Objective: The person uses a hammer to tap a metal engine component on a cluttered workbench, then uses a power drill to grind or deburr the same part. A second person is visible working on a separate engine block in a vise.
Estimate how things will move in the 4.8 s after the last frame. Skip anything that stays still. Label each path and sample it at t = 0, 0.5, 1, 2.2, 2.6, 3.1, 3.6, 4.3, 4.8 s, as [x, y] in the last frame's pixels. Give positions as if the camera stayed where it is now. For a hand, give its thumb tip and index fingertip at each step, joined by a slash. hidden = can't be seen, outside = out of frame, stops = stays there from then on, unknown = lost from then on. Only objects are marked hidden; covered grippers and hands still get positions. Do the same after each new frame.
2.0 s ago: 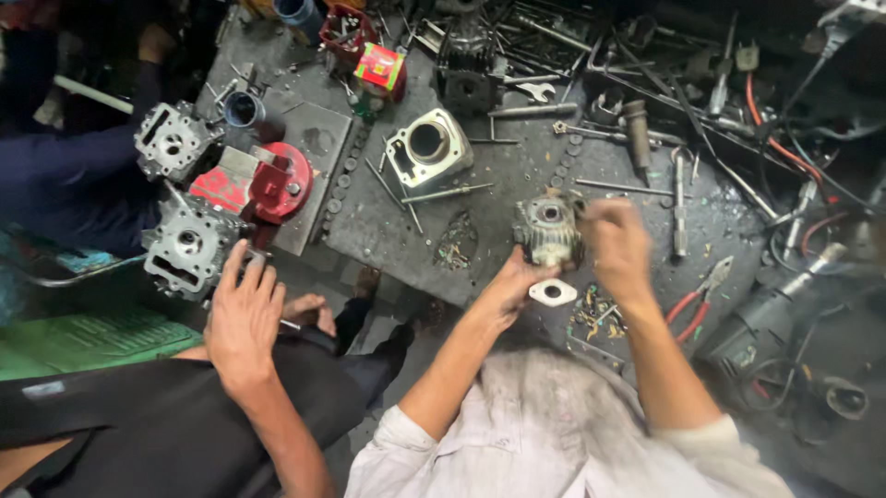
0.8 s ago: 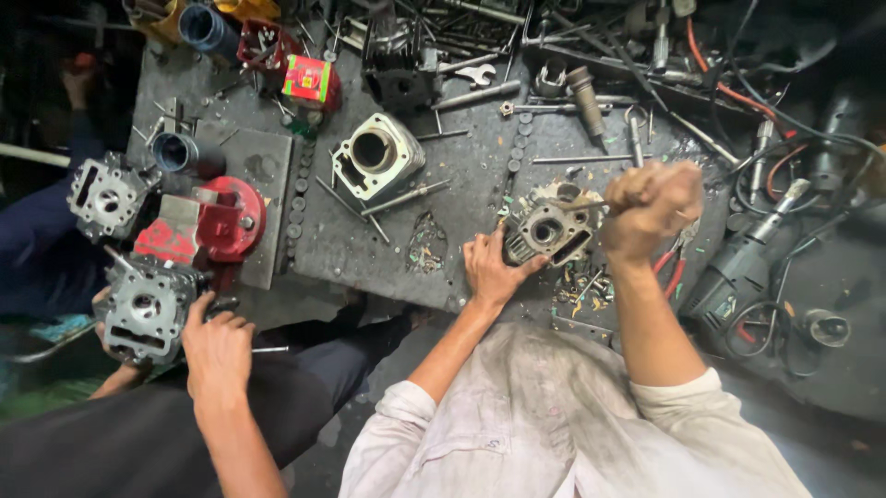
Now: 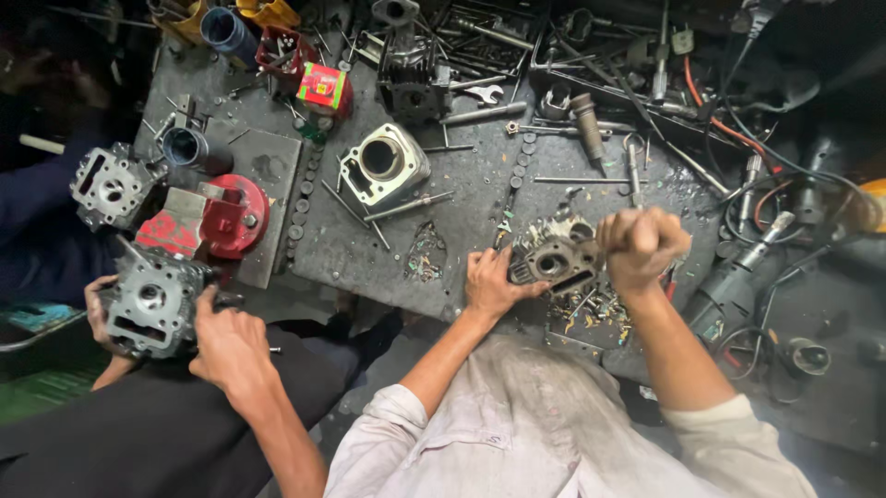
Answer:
finned cylinder head with intake pipe: [555, 259] [538, 288] [533, 263] [530, 281] [525, 303] [570, 297] [544, 280] [558, 286] [565, 305]
green-handled screwdriver: [604, 245] hidden hidden hidden [588, 337] [671, 340] [650, 305] [661, 325] [612, 312]
left hand: [548, 289]/[511, 248] [523, 274]/[517, 248] [513, 228]/[499, 222] [529, 323]/[522, 296] [501, 291]/[504, 284] [548, 277]/[553, 269] [510, 259]/[504, 265] [533, 267]/[526, 272] [541, 280]/[547, 276]
right hand: [642, 212]/[642, 243] [617, 279]/[605, 296] [631, 204]/[625, 221] [522, 301]/[523, 300] [600, 291]/[586, 296] [838, 452]/[757, 421] [776, 398]/[721, 386] [775, 362]/[726, 362] [686, 346]/[649, 344]

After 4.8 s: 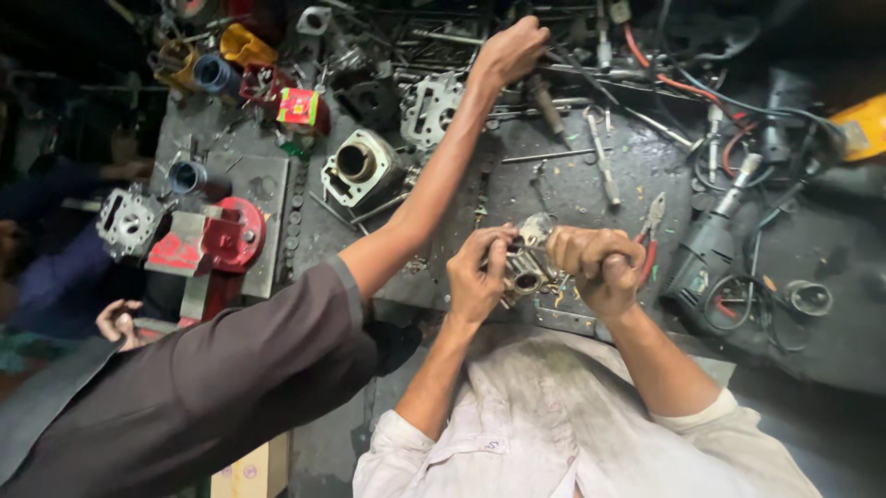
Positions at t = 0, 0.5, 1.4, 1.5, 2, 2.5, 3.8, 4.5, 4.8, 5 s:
finned cylinder head with intake pipe: [527, 259] [629, 257] [631, 245] [631, 244] [634, 245] [646, 248] [647, 241] [655, 252] [640, 248] [612, 258]
green-handled screwdriver: [556, 249] [668, 244] [665, 246] [708, 260] [674, 245] hidden [692, 230] [715, 261] [742, 265] [707, 259]
left hand: [501, 238]/[509, 235] [610, 221]/[613, 220] [609, 220]/[595, 221] [605, 221]/[593, 221] [613, 223]/[599, 222] [637, 224]/[623, 221] [630, 215]/[614, 220] [632, 235]/[604, 234] [626, 240]/[595, 232] [595, 242]/[562, 224]
right hand: [619, 265]/[599, 277] [746, 281]/[717, 297] [864, 348]/[788, 334] [867, 351]/[789, 339] [788, 263]/[742, 285] [723, 251]/[715, 279] [815, 305]/[755, 303] [730, 271]/[722, 286] outside/[821, 346] [856, 316]/[811, 331]

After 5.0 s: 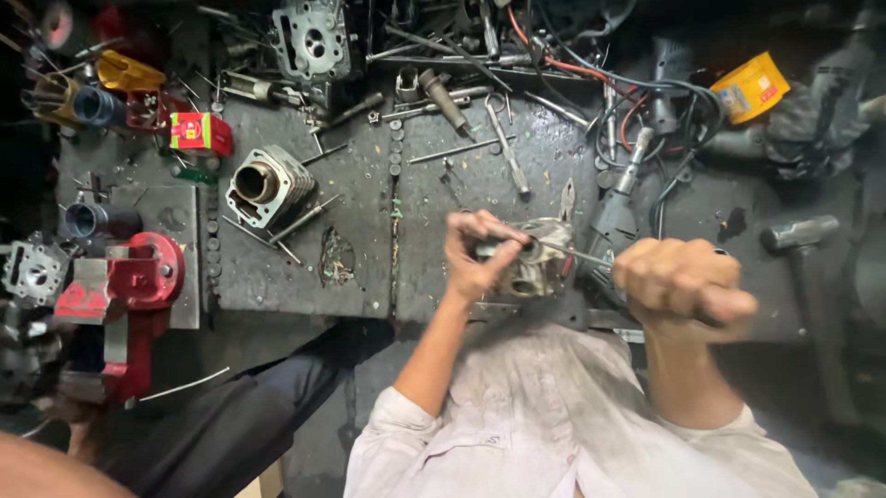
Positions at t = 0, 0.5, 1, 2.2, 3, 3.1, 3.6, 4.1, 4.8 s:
finned cylinder head with intake pipe: [536, 259] [496, 258] [492, 258] [480, 263] [502, 264] [504, 268] [513, 265] [526, 280] [527, 270]
green-handled screwdriver: [606, 263] [530, 282] [505, 257] [483, 256] [550, 277] [522, 262] [560, 280] [553, 268] [591, 270]
left hand: [519, 244]/[484, 231] [469, 237]/[432, 227] [473, 235]/[453, 225] [468, 262]/[457, 242] [493, 265]/[475, 248] [495, 261]/[479, 247] [502, 260]/[483, 249] [515, 254]/[501, 243] [517, 247]/[503, 237]
right hand: [732, 313]/[705, 323] [588, 323]/[595, 321] [555, 314]/[564, 314] [572, 254]/[579, 275] [597, 287]/[593, 302] [590, 260]/[587, 288] [649, 300]/[620, 306] [641, 275]/[606, 291] [690, 275]/[645, 291]

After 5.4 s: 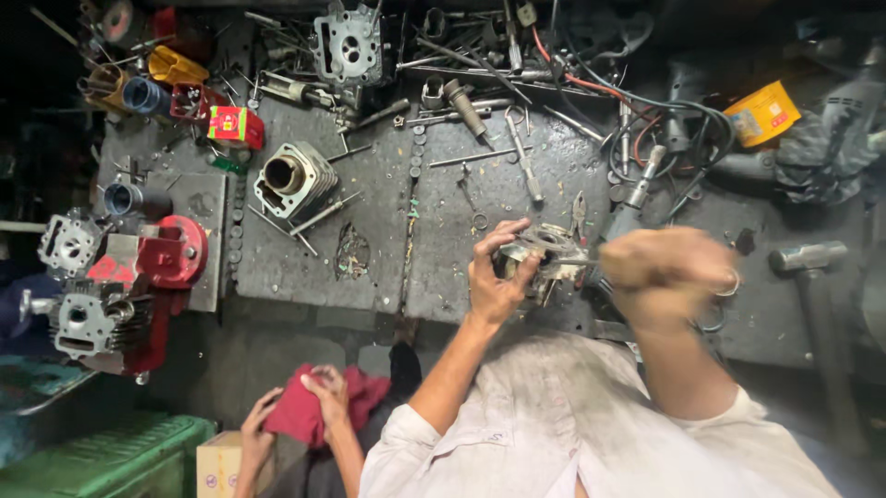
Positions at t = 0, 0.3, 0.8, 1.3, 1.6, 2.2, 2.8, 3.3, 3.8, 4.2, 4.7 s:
finned cylinder head with intake pipe: [545, 261] [506, 273] [493, 286] [438, 255] [445, 243] [454, 254] [463, 237] [464, 234] [467, 237] [462, 247] [474, 241]
green-handled screwdriver: [592, 261] hidden hidden hidden [462, 227] [452, 244] [471, 243] [487, 242] hidden hidden hidden
left hand: [540, 260]/[511, 238] [467, 264]/[447, 237] [498, 261]/[490, 252] [427, 274]/[410, 271] [429, 275]/[432, 288] [472, 276]/[415, 234] [492, 271]/[414, 253] [495, 266]/[414, 258] [491, 271]/[418, 259] [497, 271]/[419, 259] [499, 270]/[423, 253]
right hand: [707, 248]/[667, 276] [808, 303]/[738, 298] [634, 235]/[632, 246] [601, 244]/[616, 262] [486, 217]/[503, 231] [472, 228]/[465, 225] [501, 272]/[499, 261] [514, 256]/[515, 252] [497, 299]/[503, 291] [453, 245]/[460, 233] [423, 225]/[420, 222]

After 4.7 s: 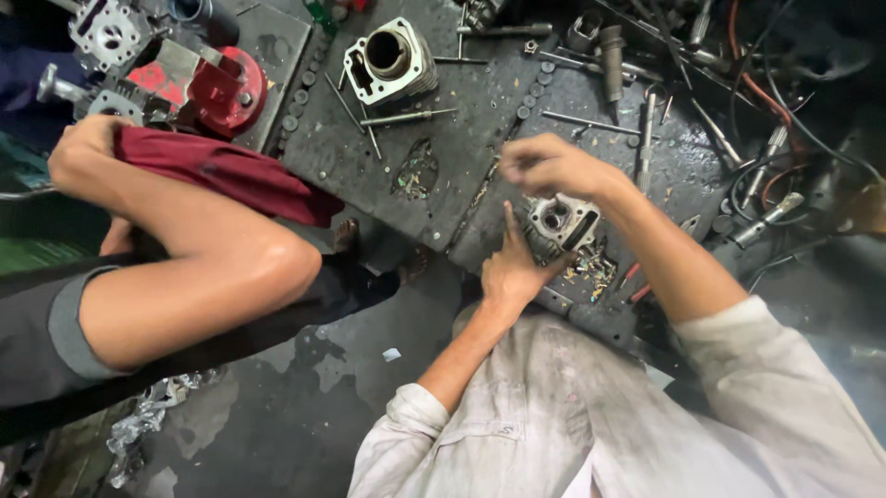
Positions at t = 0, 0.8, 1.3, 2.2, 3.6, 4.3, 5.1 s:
finned cylinder head with intake pipe: [558, 224] [552, 224] [551, 235] [541, 229] [535, 240] [530, 226] [627, 235]
green-handled screwdriver: hidden [656, 190] [655, 177] [654, 159] stops
grey corded power drill: [713, 270] [713, 270] [713, 270] [713, 270] [713, 270] [815, 345] outside
left hand: [571, 265]/[498, 212] [566, 267]/[494, 210] [563, 265]/[498, 215] [552, 277]/[487, 209] [490, 241]/[500, 208] [467, 154]/[473, 162] [569, 149]/[564, 163]
right hand: [526, 190]/[521, 185] [652, 188]/[665, 172] [513, 209]/[516, 196] [750, 258]/[770, 250] [807, 396]/[808, 397] [702, 371]/[743, 347] outside/[775, 466]

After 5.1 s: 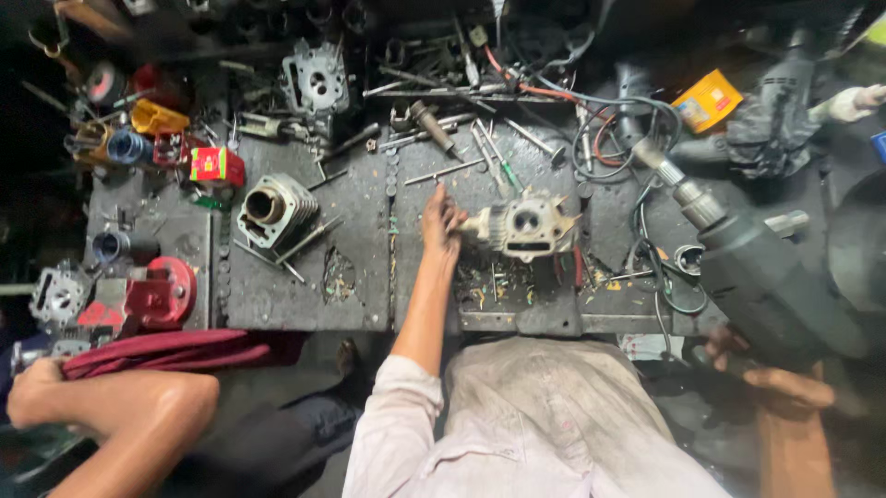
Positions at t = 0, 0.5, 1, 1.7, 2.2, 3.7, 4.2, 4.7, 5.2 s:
finned cylinder head with intake pipe: [526, 225] [534, 225] [535, 229] [541, 229] [541, 222] [539, 211] [535, 204] [532, 212] [535, 218]
grey corded power drill: [768, 284] [656, 282] [640, 260] [554, 167] [577, 158] [541, 264] [632, 234] [545, 101] [531, 219]
left hand: [441, 188]/[446, 200] [448, 182]/[462, 184] [441, 182]/[469, 182] [460, 179]/[464, 193] [449, 174]/[461, 189] [452, 198]/[457, 226] [456, 191]/[460, 220] [452, 191]/[455, 218] [448, 194]/[450, 221]
right hand: [758, 382]/[740, 342] [707, 358]/[676, 330] [700, 317]/[691, 266] [625, 161]/[578, 141] [651, 169]/[601, 146] [568, 359]/[593, 285] [675, 313]/[677, 271] [604, 116]/[608, 121] [589, 295]/[580, 222]

